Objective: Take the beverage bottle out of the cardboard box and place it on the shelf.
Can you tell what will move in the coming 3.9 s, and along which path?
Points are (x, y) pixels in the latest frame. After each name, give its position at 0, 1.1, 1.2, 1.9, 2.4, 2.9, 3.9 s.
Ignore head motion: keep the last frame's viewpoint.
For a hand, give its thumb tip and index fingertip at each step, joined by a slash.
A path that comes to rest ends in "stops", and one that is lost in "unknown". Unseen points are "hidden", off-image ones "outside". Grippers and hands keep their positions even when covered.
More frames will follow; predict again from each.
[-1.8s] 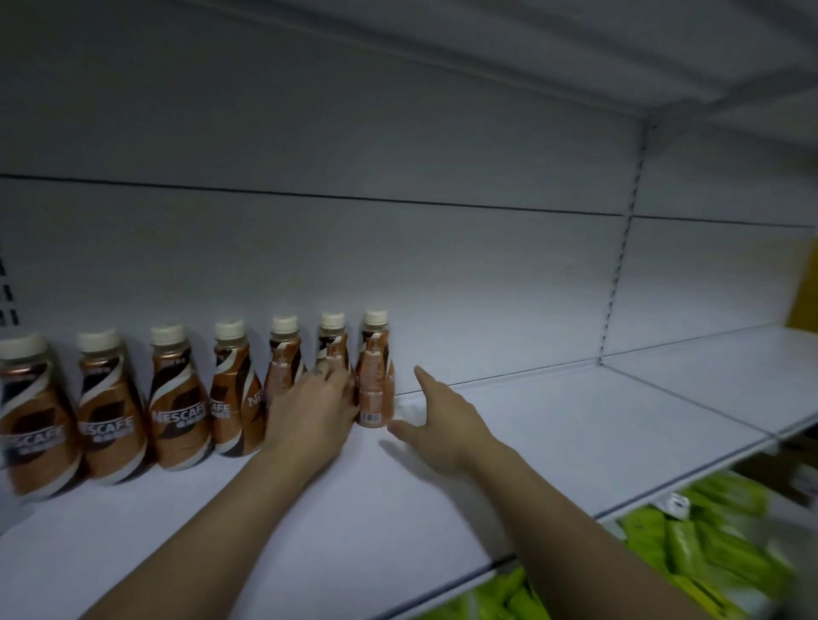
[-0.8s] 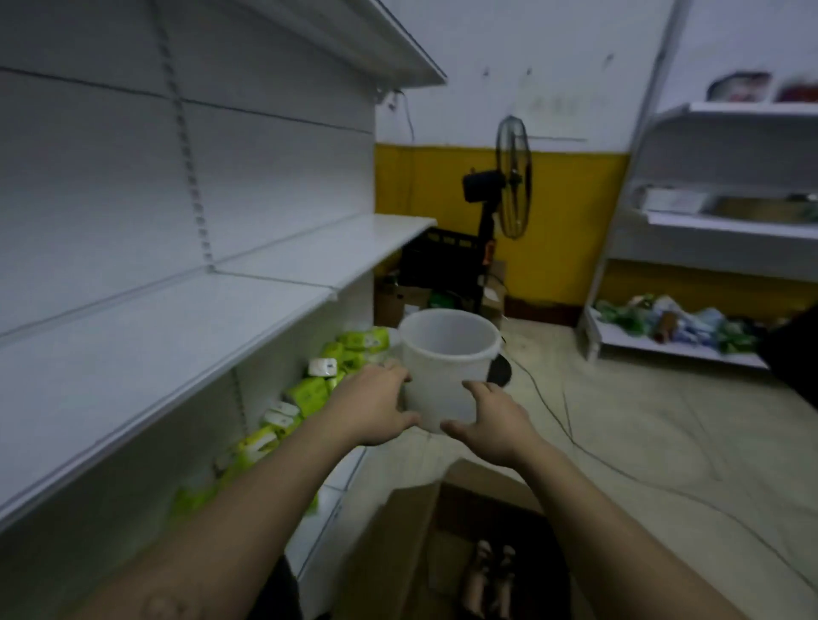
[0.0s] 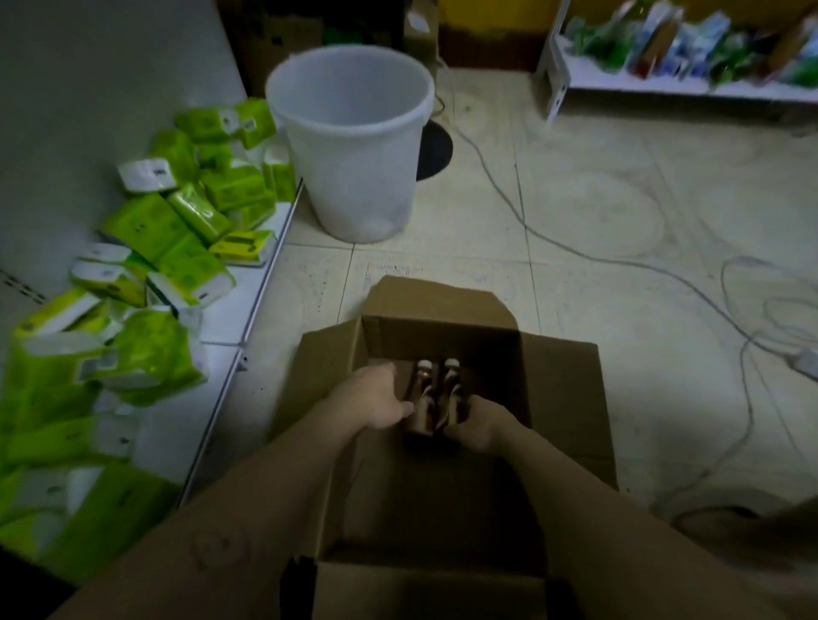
brown Nescafe bottle: (422, 398) (419, 394) (420, 396) (417, 425) (407, 374) (322, 236) hidden
brown Nescafe bottle: (450, 395) (445, 415) (443, 411) (462, 421) (448, 377) (429, 255) hidden
left hand: (415, 400)/(398, 373) (420, 409)/(411, 407) (420, 417)/(411, 410) (427, 453)/(406, 445) (416, 413)/(408, 401) (354, 347)/(316, 275) unknown
right hand: (441, 423)/(443, 409) (433, 429)/(447, 424) (428, 436)/(443, 425) (444, 443)/(465, 437) (451, 399)/(445, 399) (389, 323)/(409, 266) unknown

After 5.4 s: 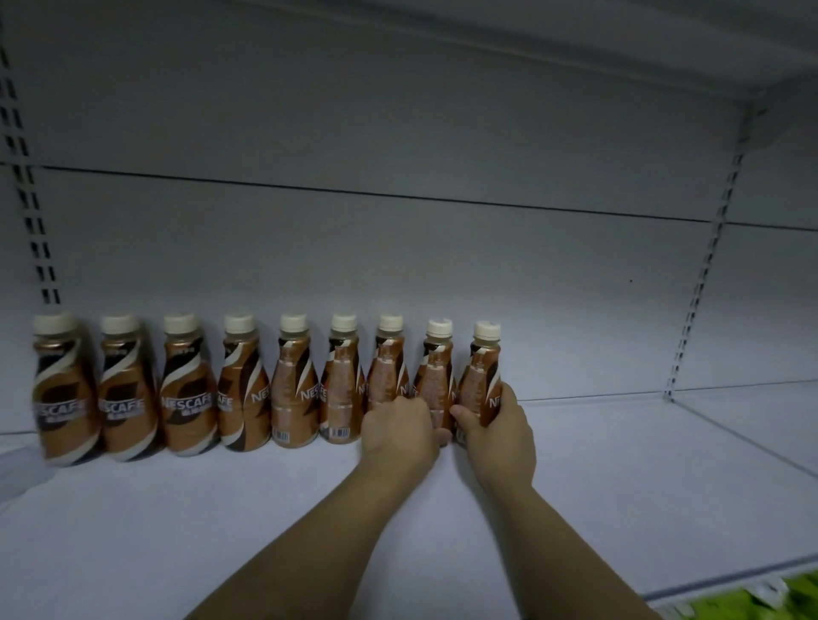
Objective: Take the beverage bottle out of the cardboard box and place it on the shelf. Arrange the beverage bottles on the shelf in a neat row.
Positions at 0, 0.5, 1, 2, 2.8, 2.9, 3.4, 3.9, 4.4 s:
left hand: (453, 426)/(424, 430) (441, 415)/(422, 422) (393, 413)/(378, 418) (176, 341)/(159, 317) (192, 354)/(170, 306) (190, 352)/(169, 303) (184, 356)/(170, 300) (188, 358)/(173, 301) (242, 340)/(244, 287)
right hand: (453, 407)/(476, 392) (463, 422)/(485, 377) (454, 403)/(519, 351) (218, 350)/(241, 310) (209, 351)/(247, 308) (212, 349)/(248, 307) (228, 351)/(245, 304) (228, 349)/(246, 288) (321, 322)/(333, 296)

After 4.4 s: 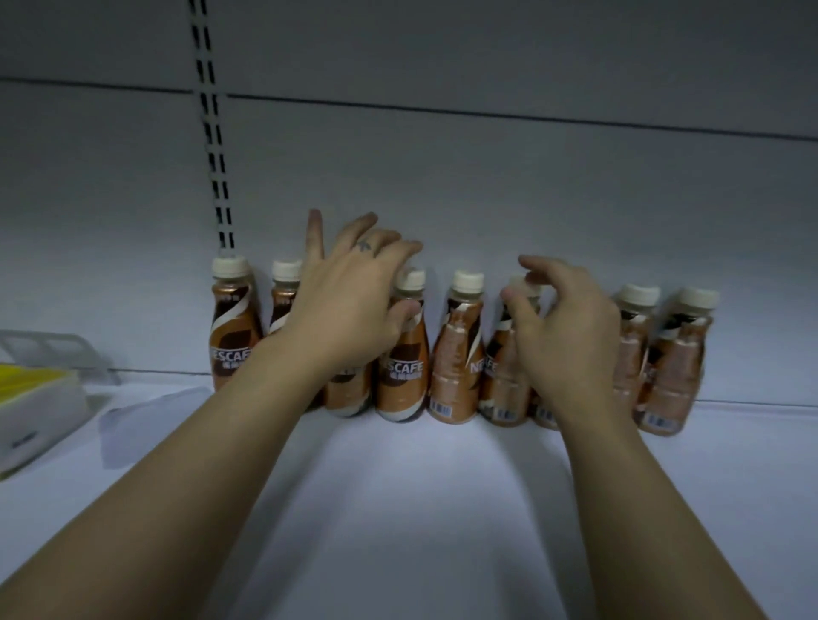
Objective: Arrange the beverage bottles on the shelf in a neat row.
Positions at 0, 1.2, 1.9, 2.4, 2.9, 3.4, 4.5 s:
brown Nescafe bottle: (458, 350) (457, 351) (457, 351) (457, 351) (458, 353) (457, 353) (459, 325)
brown Nescafe bottle: (509, 358) (509, 358) (509, 352) (511, 351) (510, 352) (512, 353) (548, 361)
brown Nescafe bottle: (557, 384) (557, 384) (557, 384) (557, 384) (557, 384) (557, 384) (572, 358)
left hand: (416, 299)/(418, 238) (478, 297)/(480, 258) (490, 291)/(479, 265) (481, 292)/(489, 270) (485, 308)/(487, 273) (478, 306)/(487, 271) (567, 294)/(610, 280)
right hand: (510, 284)/(523, 252) (508, 299)/(553, 257) (497, 300)/(536, 275) (511, 300)/(535, 265) (501, 302)/(526, 275) (510, 304)/(530, 278) (622, 310)/(638, 268)

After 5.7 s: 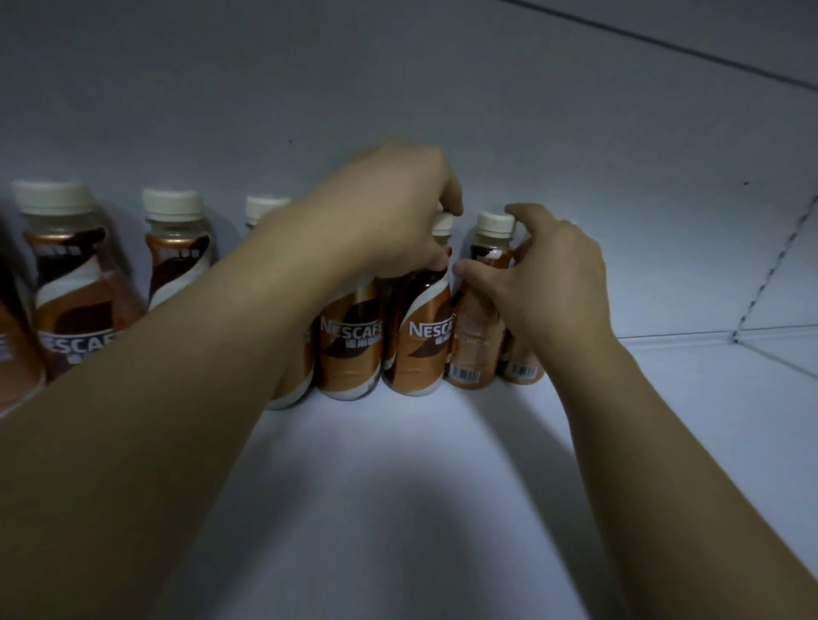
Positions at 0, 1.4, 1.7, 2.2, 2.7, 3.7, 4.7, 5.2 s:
brown Nescafe bottle: (421, 313) (428, 330) stops
brown Nescafe bottle: (527, 339) (527, 339) (527, 339) (535, 303) (534, 302) (533, 302) (546, 294) (546, 294)
left hand: (448, 258)/(461, 201) (475, 251)/(466, 196) (504, 249)/(535, 189) (516, 264)/(529, 200) (509, 262)/(532, 195) (494, 305)/(512, 210) (368, 291)/(385, 163) (365, 343)/(350, 186)
right hand: (454, 257)/(506, 202) (478, 238)/(505, 204) (537, 205)/(545, 187) (514, 249)/(570, 225) (511, 262)/(557, 236) (529, 269)/(543, 230) (404, 306)/(443, 180) (391, 307)/(431, 193)

